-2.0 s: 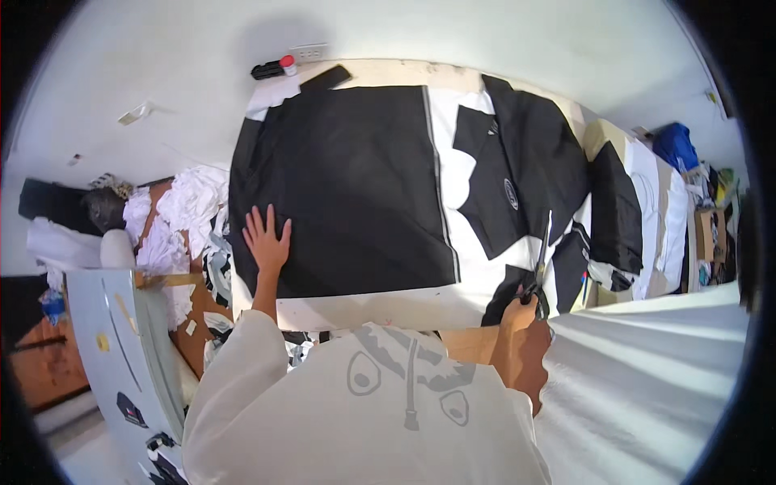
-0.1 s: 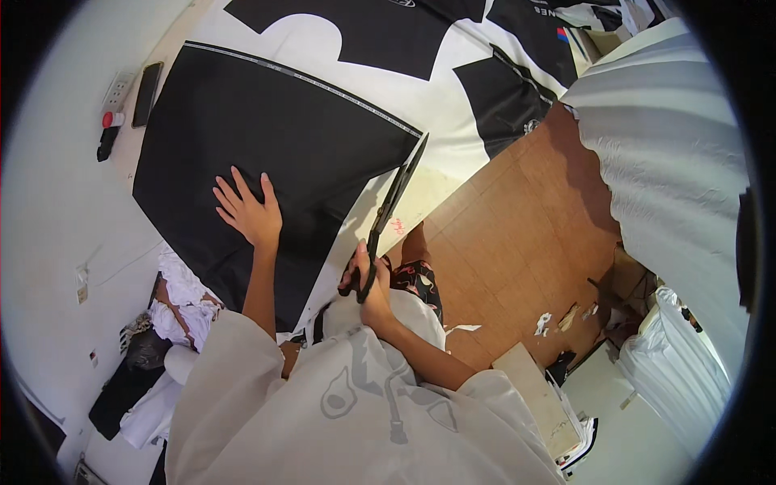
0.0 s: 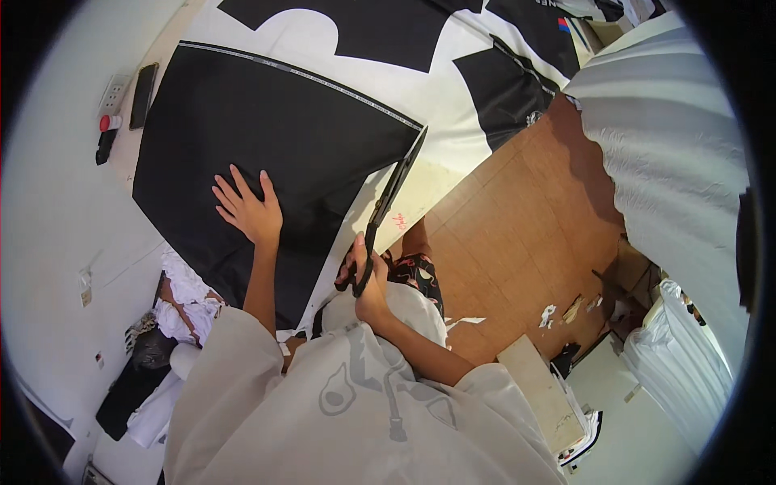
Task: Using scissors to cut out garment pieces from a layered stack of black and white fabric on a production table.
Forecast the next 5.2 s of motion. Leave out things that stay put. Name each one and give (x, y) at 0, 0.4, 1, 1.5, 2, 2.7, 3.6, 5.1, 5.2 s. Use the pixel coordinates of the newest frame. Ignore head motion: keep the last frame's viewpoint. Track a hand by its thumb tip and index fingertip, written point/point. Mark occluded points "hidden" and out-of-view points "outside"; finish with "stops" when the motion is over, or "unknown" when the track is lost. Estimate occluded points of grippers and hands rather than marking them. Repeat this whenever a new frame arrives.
large black scissors: (380, 210) (375, 213) (380, 202) (433, 199) (467, 162) (465, 158) (443, 140) (396, 111) (392, 109)
right hand: (359, 236)/(350, 263) (354, 240)/(345, 268) (360, 224)/(348, 253) (436, 240)/(437, 266) (493, 201)/(515, 210) (492, 197)/(515, 203) (464, 169)/(487, 179) (416, 138)/(448, 144) (412, 135)/(445, 143)

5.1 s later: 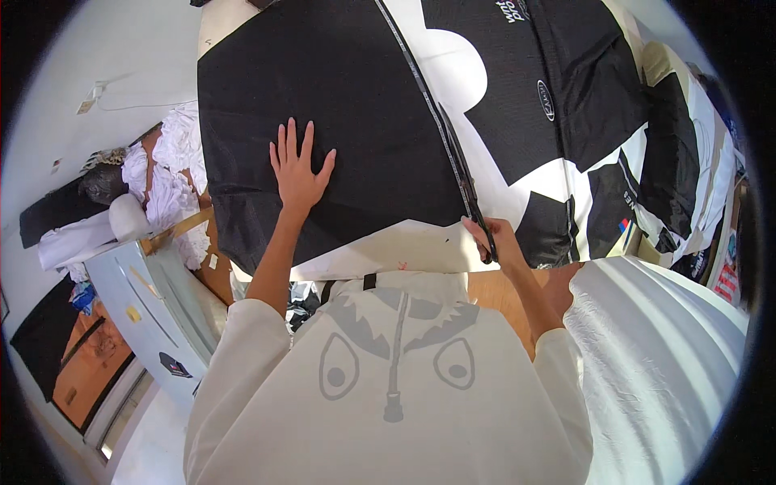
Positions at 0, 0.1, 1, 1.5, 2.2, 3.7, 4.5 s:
large black scissors: (468, 188) (467, 185) (457, 155) (455, 158) (447, 129) (426, 72) (410, 41)
right hand: (464, 219)/(480, 240) (463, 216)/(479, 238) (458, 186)/(471, 213) (452, 191)/(469, 217) (449, 164)/(463, 191) (426, 98)/(447, 129) (413, 61)/(434, 91)

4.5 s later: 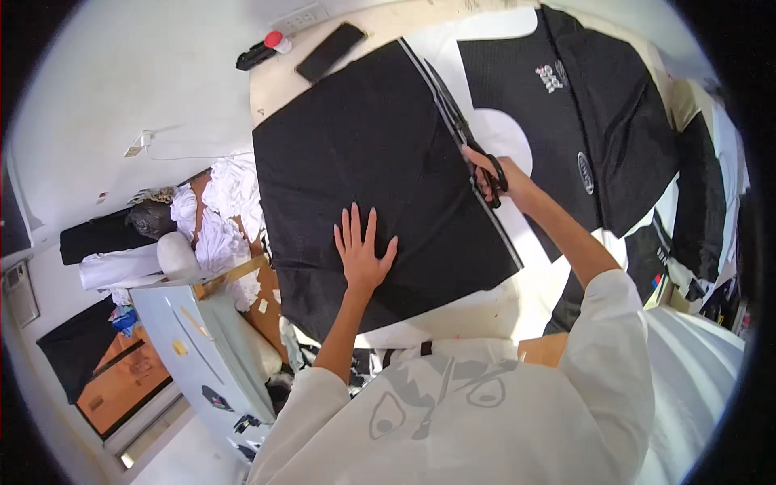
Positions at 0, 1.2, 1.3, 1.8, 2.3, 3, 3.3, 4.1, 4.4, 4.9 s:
large black scissors: (461, 127) (473, 114) (535, 157) (570, 198) (604, 271) (590, 337) (571, 327) (529, 385) (521, 371) (513, 357)
large black fabric panel with grey stripe: (376, 194) (366, 198) (364, 200) (287, 381) hidden hidden hidden hidden hidden hidden
white fabric sheet with black jersey prints: (588, 188) (588, 188) (588, 188) (588, 188) (588, 188) (552, 173) (553, 189) (567, 225) (558, 240) (558, 240)
left hand: (392, 239)/(373, 209) (376, 239)/(366, 223) (366, 246)/(363, 234) (256, 421)/(253, 424) (434, 257)/(428, 231) (413, 150)/(386, 108) (416, 223)/(396, 190) (426, 285)/(413, 247) (424, 297)/(408, 255) unknown
right hand: (465, 150)/(485, 178) (471, 114)/(476, 130) (525, 138)/(514, 143) (560, 208)/(557, 215) (575, 305)/(576, 313) (560, 362)/(561, 357) (547, 347)/(544, 355) (512, 407)/(509, 410) (507, 398)/(507, 401) (500, 388)/(498, 391)

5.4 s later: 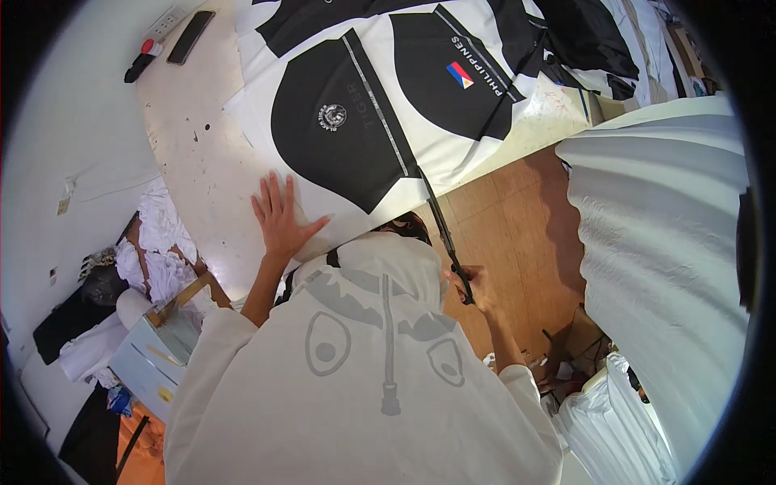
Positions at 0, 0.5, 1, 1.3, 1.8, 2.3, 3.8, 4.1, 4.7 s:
large black scissors: (445, 236) (439, 213) (439, 212) (440, 216) (433, 199) (425, 176) (412, 160) (407, 173) (405, 160)
right hand: (446, 271)/(457, 285) (438, 247)/(449, 265) (440, 246)/(452, 266) (441, 249)/(452, 268) (430, 227)/(446, 248) (423, 205)/(438, 227) (402, 176)/(414, 197) (392, 187)/(407, 205) (395, 185)/(408, 204)

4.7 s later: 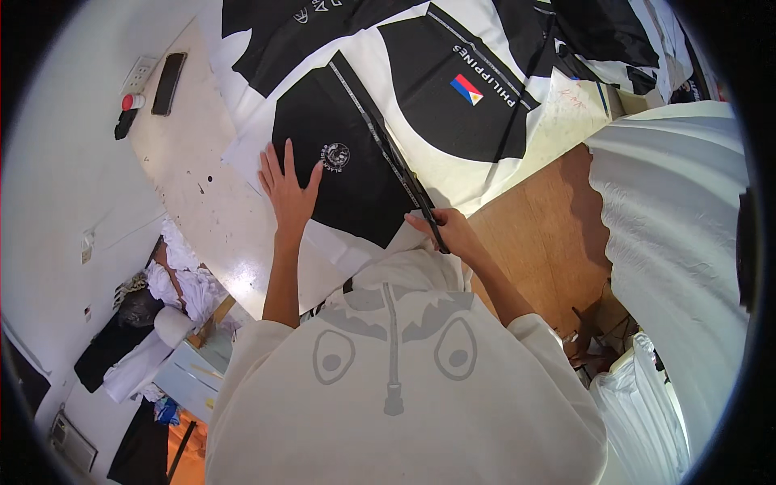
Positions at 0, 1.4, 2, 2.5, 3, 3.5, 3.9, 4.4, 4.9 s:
large black scissors: (416, 189) (413, 174) (413, 169) (404, 148) (402, 147) (393, 134) (383, 118) (384, 117) (456, 192)
right hand: (408, 220)/(424, 234) (415, 208)/(431, 230) (415, 202)/(436, 223) (404, 182)/(428, 204) (403, 181)/(428, 204) (393, 165)/(420, 189) (384, 147)/(411, 171) (384, 148)/(411, 168) (446, 211)/(464, 220)

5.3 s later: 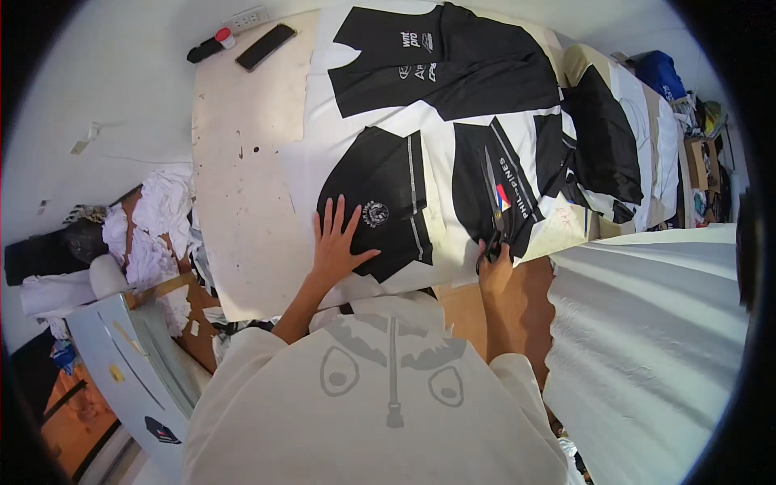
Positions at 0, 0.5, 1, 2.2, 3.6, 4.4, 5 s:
large black scissors: (497, 216) (494, 195) (472, 169) (464, 198) (461, 127) (452, 131) (462, 138)
left hand: (375, 252)/(359, 208) (376, 254)/(343, 220) (354, 237)/(316, 212) unknown
right hand: (483, 242)/(496, 244) (516, 223)/(527, 222) (501, 187)/(513, 188) (481, 226)/(494, 234) (493, 130)/(504, 122) (484, 132)/(496, 119) (492, 141)/(505, 135)

